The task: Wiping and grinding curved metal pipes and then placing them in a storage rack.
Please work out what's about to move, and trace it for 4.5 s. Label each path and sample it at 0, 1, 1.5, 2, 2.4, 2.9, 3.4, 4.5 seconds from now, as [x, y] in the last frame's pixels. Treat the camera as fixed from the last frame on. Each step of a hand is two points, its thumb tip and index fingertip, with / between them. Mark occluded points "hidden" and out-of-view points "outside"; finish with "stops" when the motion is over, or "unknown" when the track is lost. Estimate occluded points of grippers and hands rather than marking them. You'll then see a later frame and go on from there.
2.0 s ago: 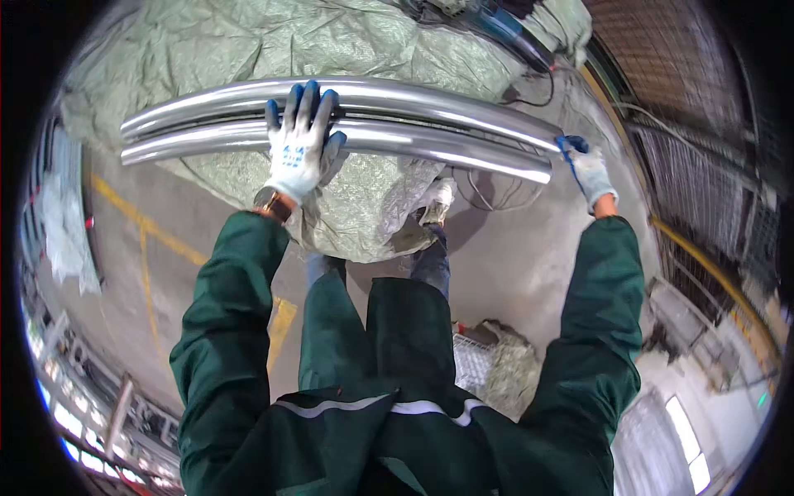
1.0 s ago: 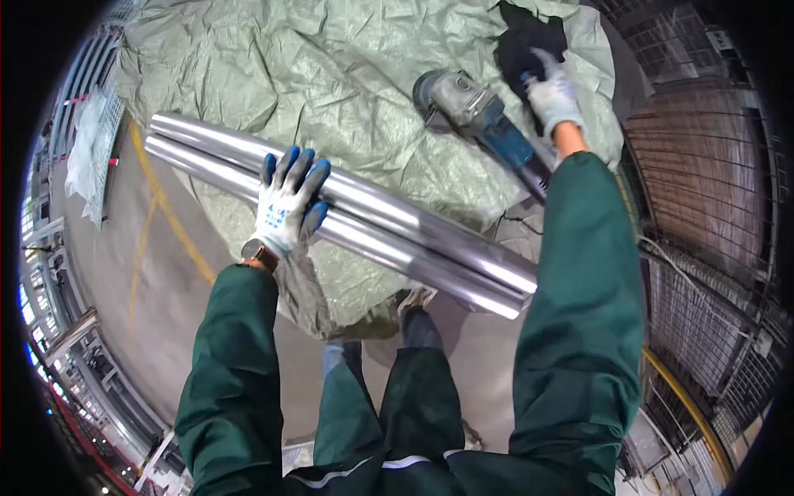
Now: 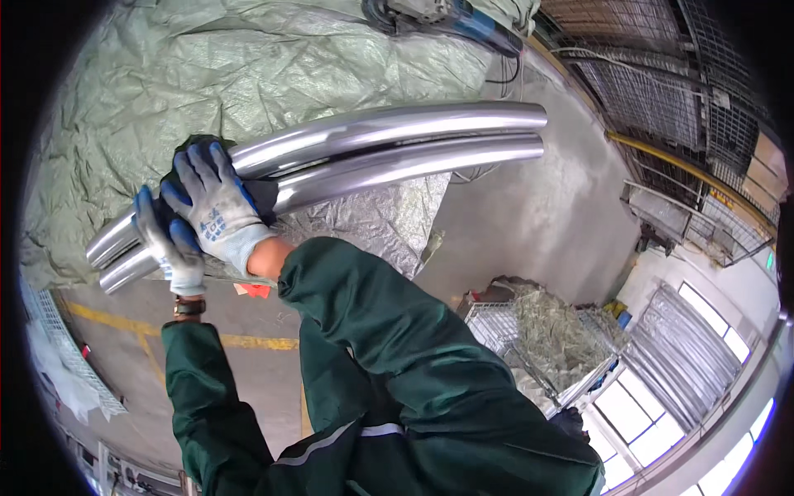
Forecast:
curved shiny metal pipe: [329, 181] [221, 221] [185, 234] [234, 203] [235, 161] [232, 164] [197, 174] [322, 154]
curved shiny metal pipe: [316, 139] [260, 150] [263, 153] [279, 137] [284, 99] [272, 104] [254, 103] [282, 72]
black wiping cloth: [217, 180] [161, 248] [96, 265] [336, 142] [93, 220] [317, 107] [81, 240] [546, 141]
left hand: [180, 218]/[158, 184] [104, 285]/[83, 279] [113, 271]/[92, 260] [107, 250]/[91, 232] [100, 196]/[94, 175] [101, 232]/[97, 217] [73, 251]/[75, 223] [208, 163]/[186, 130]
right hand: [185, 216]/[177, 185] [272, 196]/[250, 147] [113, 276]/[92, 247] [417, 136]/[439, 92] [94, 247]/[80, 213] [408, 101]/[422, 58] [132, 225]/[105, 190] [540, 133]/[544, 126]

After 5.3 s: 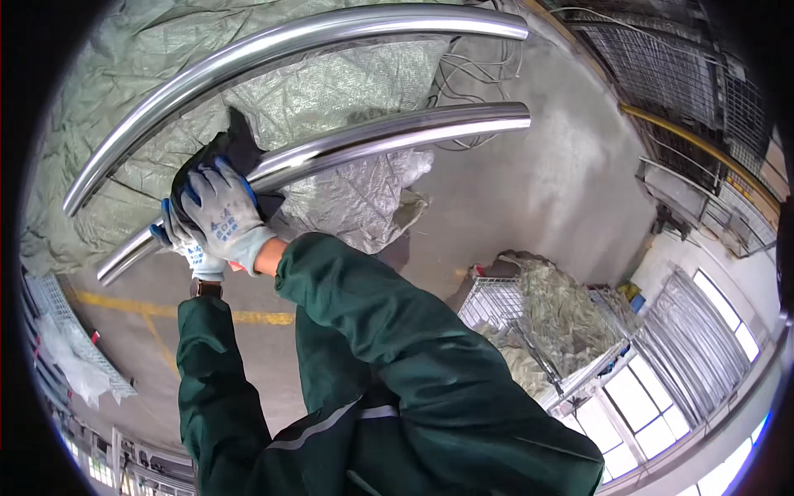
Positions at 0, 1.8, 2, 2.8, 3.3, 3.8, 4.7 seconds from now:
curved shiny metal pipe: [310, 154] [281, 150] [285, 154] [292, 123] [274, 124] [313, 85] [276, 95]
black wiping cloth: [226, 167] [166, 216] [403, 128] [131, 212] [174, 167] [118, 205] [502, 64]
left hand: [212, 210]/[181, 197] [109, 265]/[112, 248] [128, 262]/[127, 254] [112, 236]/[110, 226] [114, 249]/[109, 238] [100, 208]/[105, 204] [88, 225]/[91, 218]
right hand: [187, 222]/[186, 194] [241, 204]/[234, 180] [448, 147]/[462, 104] [168, 223]/[150, 197] [273, 148]/[273, 114] [178, 193]/[167, 147] [510, 85]/[516, 47]

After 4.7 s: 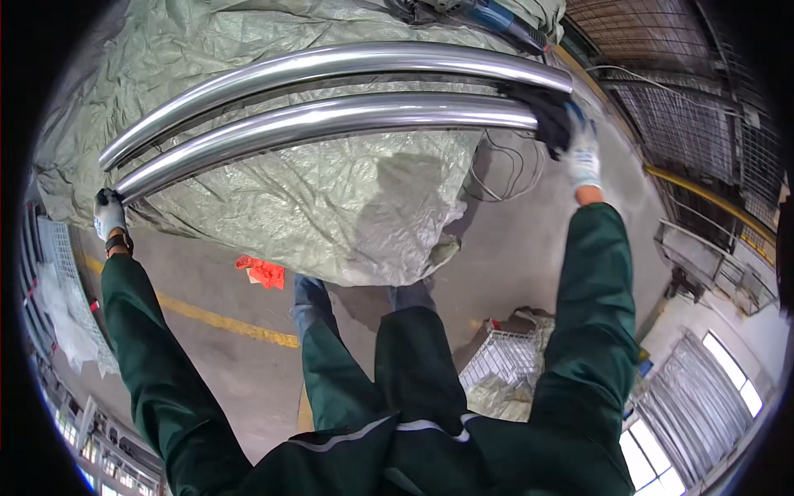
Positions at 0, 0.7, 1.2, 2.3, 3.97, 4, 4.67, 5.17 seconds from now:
black wiping cloth: [546, 114] [617, 161] outside hidden outside stops
blue and gray angle grinder: [471, 12] [471, 12] [471, 12] [671, 141] [675, 131] [674, 129] [673, 146] [639, 207]
left hand: [115, 191]/[119, 187] [206, 224]/[188, 207] [327, 313]/[308, 303] [650, 203]/[655, 169] [660, 202]/[650, 144] [662, 201]/[651, 142] [655, 207]/[648, 152] [253, 232]/[244, 212]
right hand: [546, 137]/[555, 101] [620, 159]/[631, 137] outside [661, 129]/[650, 122] [690, 148]/[665, 130] [690, 144]/[665, 126] [677, 148]/[659, 139] [626, 216]/[632, 193]

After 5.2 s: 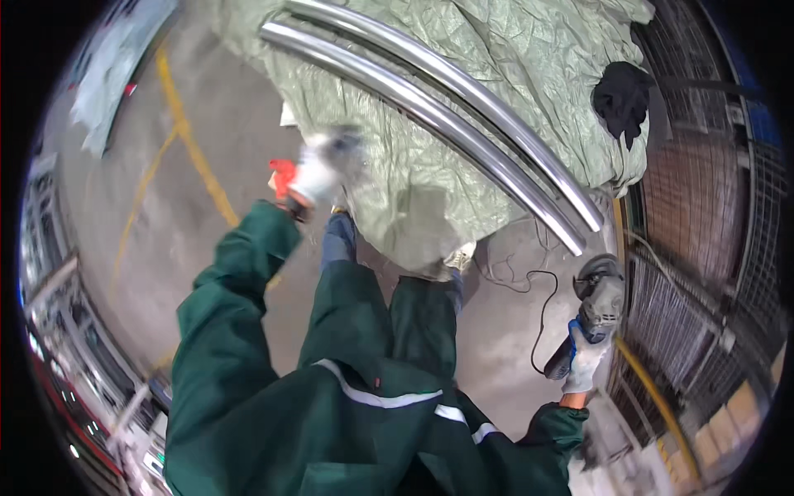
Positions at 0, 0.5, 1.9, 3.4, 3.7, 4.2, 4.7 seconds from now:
curved shiny metal pipe: [440, 118] [437, 127] [406, 141] stops
blue and gray angle grinder: [589, 320] [495, 259] [431, 213] [440, 199] [438, 194] stops
left hand: [352, 147]/[359, 131] [274, 25]/[272, 28] [254, 33]/[254, 45] stops
right hand: [577, 324]/[591, 314] [469, 269]/[501, 255] [406, 229]/[448, 217] [418, 209]/[456, 190] [414, 205]/[451, 186] stops

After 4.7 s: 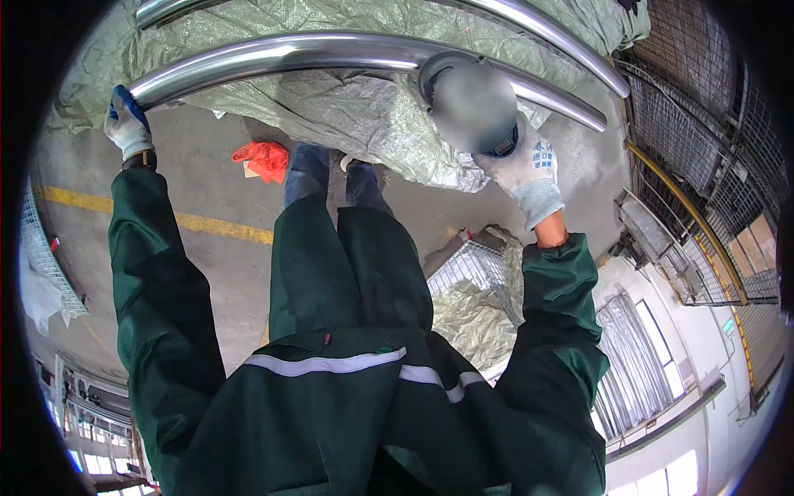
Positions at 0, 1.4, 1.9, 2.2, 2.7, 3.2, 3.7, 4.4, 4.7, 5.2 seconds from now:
curved shiny metal pipe: [372, 50] [368, 56] [369, 57] [367, 58] [375, 48] [371, 38] [385, 29] [379, 22] [366, 34] [359, 39]
blue and gray angle grinder: [484, 119] [503, 109] [507, 115] [500, 111] [529, 135] [529, 177] [510, 191] [510, 192] [520, 202] [514, 203]
left hand: [118, 90]/[126, 94] [118, 101]/[128, 101] [120, 100]/[128, 101] [120, 100]/[129, 101] [129, 80]/[134, 86] [141, 70]/[136, 78] [138, 65]/[138, 70] [124, 54]/[130, 58] [99, 77]/[105, 77] [87, 80]/[93, 79]
right hand: [483, 155]/[507, 116] [503, 141]/[521, 110] [504, 143]/[523, 111] [499, 142]/[519, 104] [522, 164]/[536, 144] [514, 203]/[525, 178] [499, 215]/[511, 190] [502, 219]/[519, 194] [509, 226]/[524, 202] [502, 229]/[516, 203]

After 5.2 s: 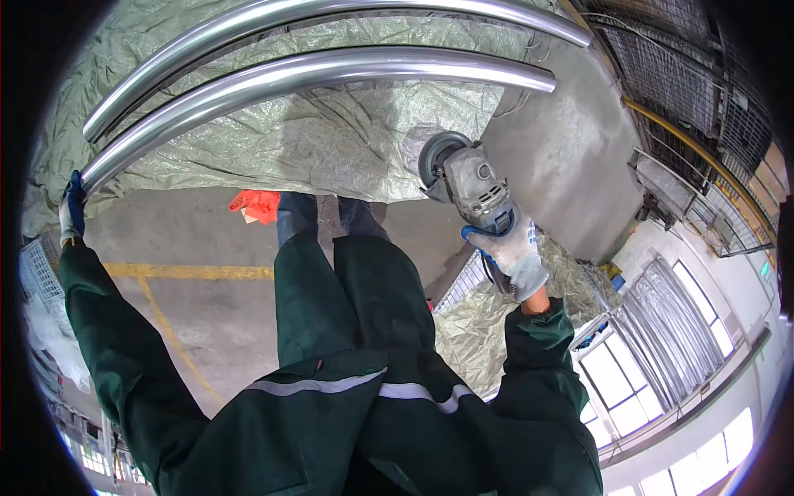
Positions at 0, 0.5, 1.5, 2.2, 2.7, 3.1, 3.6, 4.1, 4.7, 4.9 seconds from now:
curved shiny metal pipe: [310, 69] [308, 63] [317, 71] [292, 66] [295, 49] [306, 55] [290, 69] [276, 75] stops
blue and gray angle grinder: [479, 202] [492, 192] [501, 180] [478, 179] [443, 189] [435, 181] [373, 102] [353, 86] [353, 80] [371, 75]
left hand: [74, 177]/[80, 173] [71, 186]/[78, 182] [95, 158]/[104, 166] [121, 155]/[124, 150] [123, 151]/[118, 146] [125, 168]/[119, 160] [123, 184]/[118, 173] stops
right hand: [470, 234]/[484, 200] [479, 227]/[494, 195] [492, 216]/[503, 185] [466, 212]/[477, 179] [435, 227]/[455, 186] [430, 221]/[451, 174] [374, 147]/[399, 87] [359, 135]/[383, 75] [365, 125]/[385, 70] [387, 118]/[402, 73]

